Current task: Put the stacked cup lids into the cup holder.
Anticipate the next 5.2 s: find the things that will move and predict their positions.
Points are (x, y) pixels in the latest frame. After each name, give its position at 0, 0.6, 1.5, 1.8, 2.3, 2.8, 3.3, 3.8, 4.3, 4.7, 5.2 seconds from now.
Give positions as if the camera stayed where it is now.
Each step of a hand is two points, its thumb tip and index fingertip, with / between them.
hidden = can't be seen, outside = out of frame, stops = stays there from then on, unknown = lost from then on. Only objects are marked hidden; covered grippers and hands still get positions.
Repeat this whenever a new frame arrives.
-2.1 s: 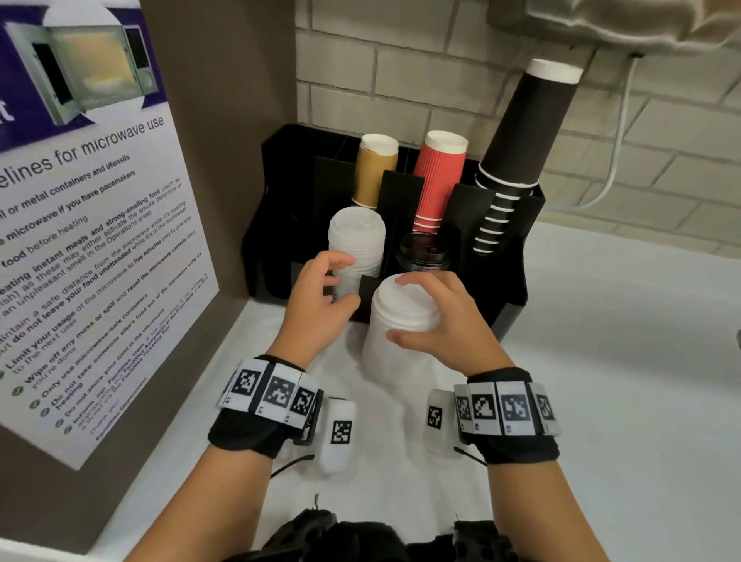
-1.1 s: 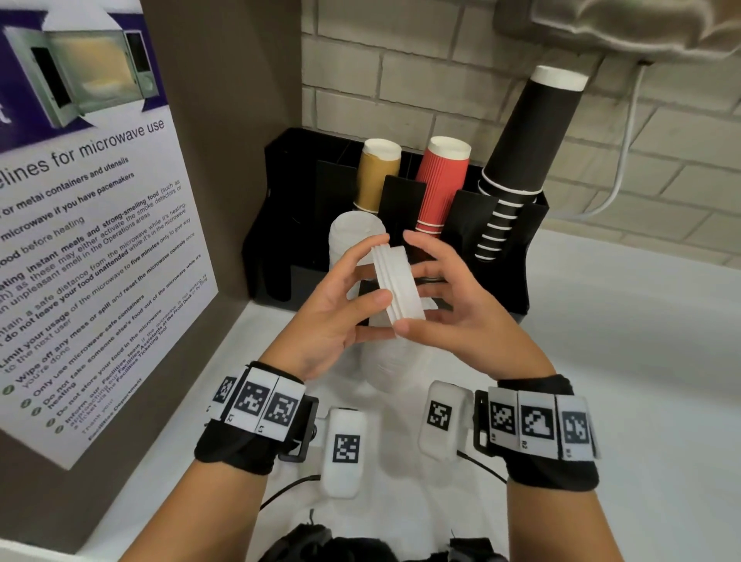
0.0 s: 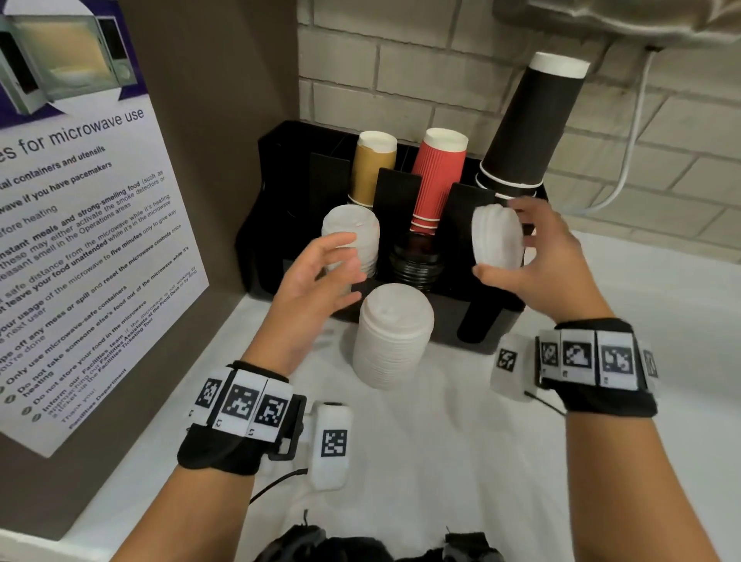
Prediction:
small stack of white cup lids: (497, 238) (482, 266) (467, 326) (455, 312) (455, 312) (455, 312) (455, 312) (455, 312) (455, 312) (455, 312) hidden
small stack of white cup lids: (396, 313) (396, 313) (396, 313) (396, 313) (385, 310) (389, 278) (378, 287) (381, 283) (491, 267) (469, 283) (469, 315)
left hand: (356, 259)/(359, 236) (333, 269)/(344, 256) (327, 271)/(339, 258) (328, 271)/(339, 257) (327, 275)/(337, 263) (385, 332)/(369, 250) (385, 325)/(369, 242) (398, 334)/(374, 240) (333, 286)/(331, 254) (331, 278)/(334, 254) (329, 273)/(335, 252)
right hand: (475, 271)/(506, 207) (486, 300)/(467, 249) (463, 329)/(473, 314) (448, 278)/(446, 262) (372, 345)/(389, 287) (371, 301)/(391, 250) (394, 269)/(368, 236) (370, 317)/(381, 251) (478, 295)/(486, 244) (471, 314)/(463, 264) (471, 335)/(462, 296)

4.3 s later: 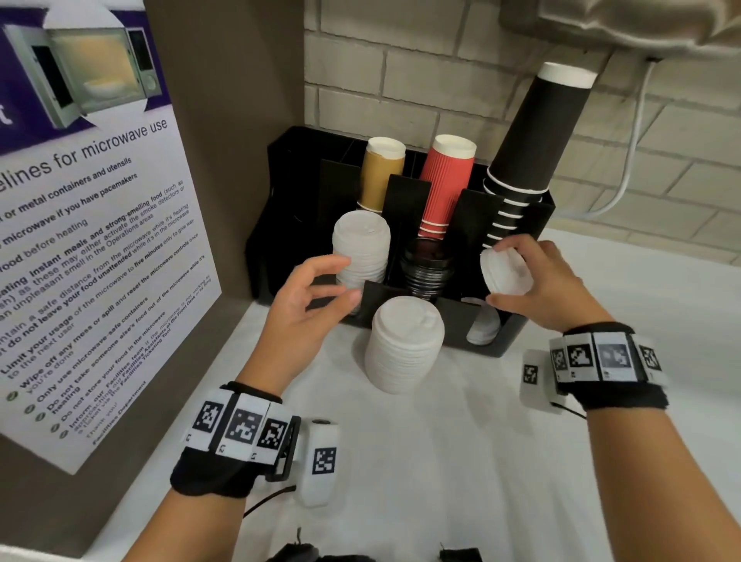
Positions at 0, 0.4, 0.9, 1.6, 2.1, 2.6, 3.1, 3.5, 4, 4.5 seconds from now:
small stack of white cup lids: (505, 272) (481, 288) (480, 319) (479, 319) (484, 311) (484, 311) (484, 311) (484, 311) (484, 311) hidden
small stack of white cup lids: (408, 324) (408, 324) (408, 324) (408, 324) (394, 324) (402, 289) (398, 291) (405, 295) (493, 275) (474, 307)
left hand: (354, 294)/(350, 262) (352, 286)/(353, 262) (351, 281)/(354, 260) (351, 284)/(354, 262) (347, 295)/(352, 276) (401, 342)/(380, 256) (409, 339)/(385, 256) (409, 344)/(387, 252) (356, 291)/(353, 261) (357, 294)/(354, 270)
right hand: (490, 299)/(497, 250) (481, 318)/(472, 268) (480, 338)/(469, 299) (481, 324)/(473, 300) (378, 357)/(394, 305) (380, 310)/(402, 261) (393, 315)/(398, 255) (394, 328)/(402, 263) (483, 305)/(484, 254) (475, 333)/(472, 288)

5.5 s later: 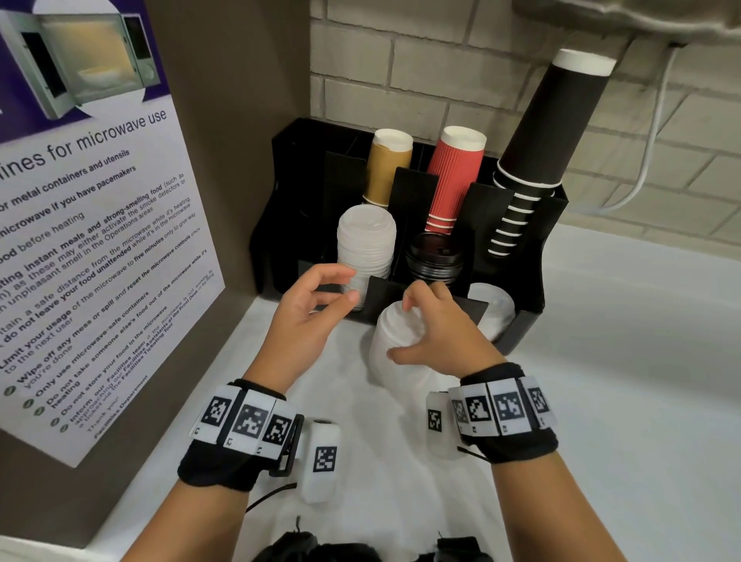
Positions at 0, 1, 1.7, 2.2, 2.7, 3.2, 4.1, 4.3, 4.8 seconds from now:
small stack of white cup lids: (401, 329) (443, 303) (525, 265) (493, 290) (486, 293) (495, 283) stops
small stack of white cup lids: hidden hidden (411, 333) (411, 333) (411, 333) (411, 333) (417, 285) (421, 288) (427, 287)
left hand: (355, 295)/(356, 274) (440, 354)/(419, 255) (396, 291)/(389, 252) (388, 285)/(384, 252) (392, 282)/(392, 255) (384, 284)/(386, 260) (410, 330)/(396, 255) (431, 334)/(406, 250) (435, 340)/(416, 247)
right hand: (389, 357)/(405, 310) (418, 314)/(423, 257) (500, 286)/(522, 233) (489, 318)/(476, 264) (481, 321)/(477, 279) (455, 294)/(455, 266) (397, 300)/(420, 255) (414, 291)/(420, 244) (413, 315)/(426, 249)

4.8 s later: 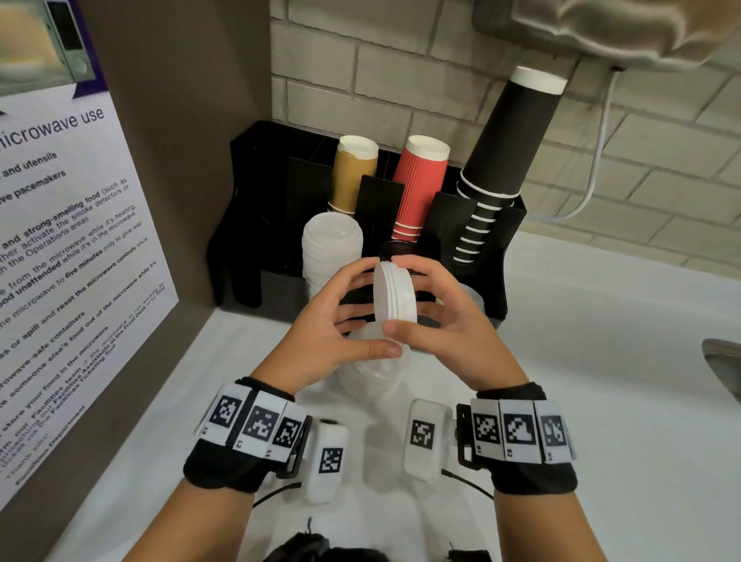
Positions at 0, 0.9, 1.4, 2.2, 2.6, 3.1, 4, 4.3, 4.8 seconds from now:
small stack of white cup lids: (395, 301) (457, 292) (452, 299) (460, 301) (460, 301) (460, 301) (460, 301) hidden hidden
small stack of white cup lids: hidden (376, 351) (376, 351) (369, 351) (361, 351) (367, 315) (471, 259) (462, 280) (459, 290)
left hand: (404, 353)/(383, 258) (344, 284)/(344, 260) (342, 289)/(342, 264) (325, 293)/(325, 266) (319, 292)/(321, 266) (386, 362)/(372, 262) (354, 301)/(344, 264) (336, 294)/(334, 269) (328, 296)/(325, 271)
right hand: (381, 328)/(393, 260) (460, 319)/(442, 266) (446, 322)/(439, 270) (353, 370)/(371, 317) (346, 376)/(361, 317) (359, 339)/(363, 267) (452, 274)/(473, 227) (457, 305)/(455, 255) (457, 312)/(448, 278)

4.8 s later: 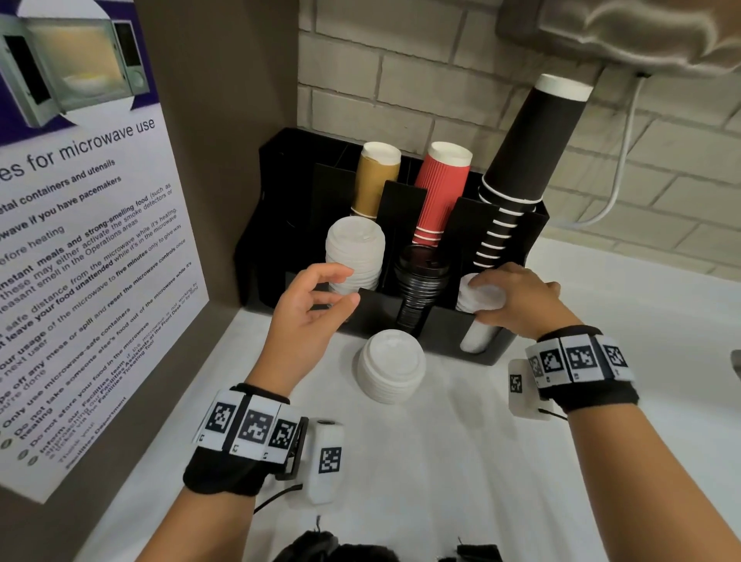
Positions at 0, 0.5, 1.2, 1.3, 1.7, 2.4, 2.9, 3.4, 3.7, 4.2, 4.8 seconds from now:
small stack of white cup lids: (393, 358) (389, 355) (395, 332) (403, 314) (409, 313) (493, 276) (484, 292) (491, 290) stops
small stack of white cup lids: hidden hidden hidden hidden hidden (393, 362) (393, 362) (393, 362) (380, 363) (386, 358) (407, 317)
left hand: (353, 297)/(352, 273) (348, 297)/(347, 274) (354, 300)/(348, 273) (386, 337)/(373, 275) (416, 364)/(400, 271) (358, 307)/(355, 276) (353, 307)/(353, 279) (352, 307)/(352, 280) (349, 306)/(349, 279) (347, 305)/(346, 278) (413, 368)/(397, 277)
right hand: (477, 316)/(469, 283) (383, 374)/(381, 326) (382, 362)/(383, 304) (383, 342)/(391, 281) (397, 343)/(402, 277) (476, 296)/(486, 253) (477, 320)/(473, 266) (428, 325)/(425, 292) (368, 397)/(369, 332) (377, 389)/(374, 330) (395, 346)/(398, 277)

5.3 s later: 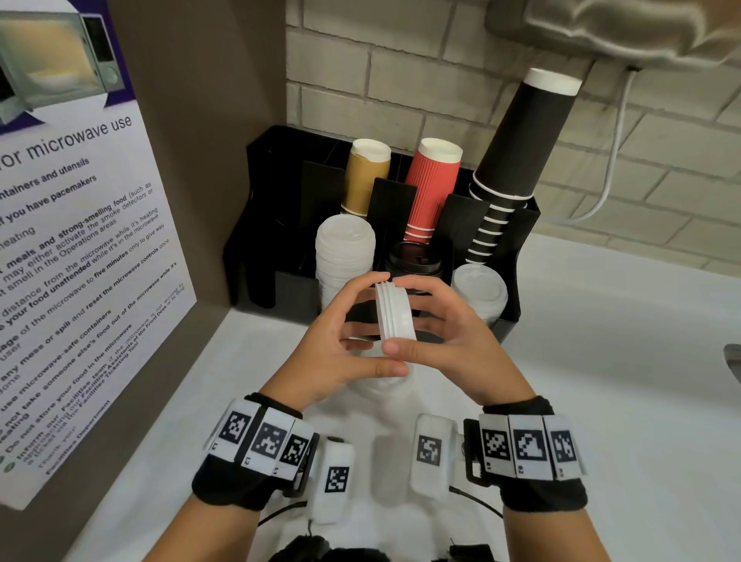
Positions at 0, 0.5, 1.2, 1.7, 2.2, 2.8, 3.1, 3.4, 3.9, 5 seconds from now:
small stack of white cup lids: (395, 316) (445, 285) (474, 278) (470, 283) (472, 284) (481, 284) stops
small stack of white cup lids: hidden (384, 371) (384, 371) (384, 371) (384, 371) (369, 371) (369, 382) (382, 349) (395, 322) (522, 249)
left hand: (412, 371)/(394, 273) (398, 346)/(370, 264) (354, 306)/(356, 280) (353, 307)/(354, 282) (351, 308)/(354, 284) (346, 306)/(342, 280) (340, 305)/(341, 280) (349, 312)/(345, 280) (406, 376)/(395, 278) (323, 300)/(321, 270)
right hand: (383, 348)/(392, 284) (425, 304)/(448, 248) (464, 294)/(468, 246) (459, 305)/(463, 272) (481, 320)/(472, 282) (362, 406)/(363, 341) (364, 421)/(357, 356) (373, 379)/(372, 319) (384, 350)/(390, 284) (502, 263)/(518, 216)

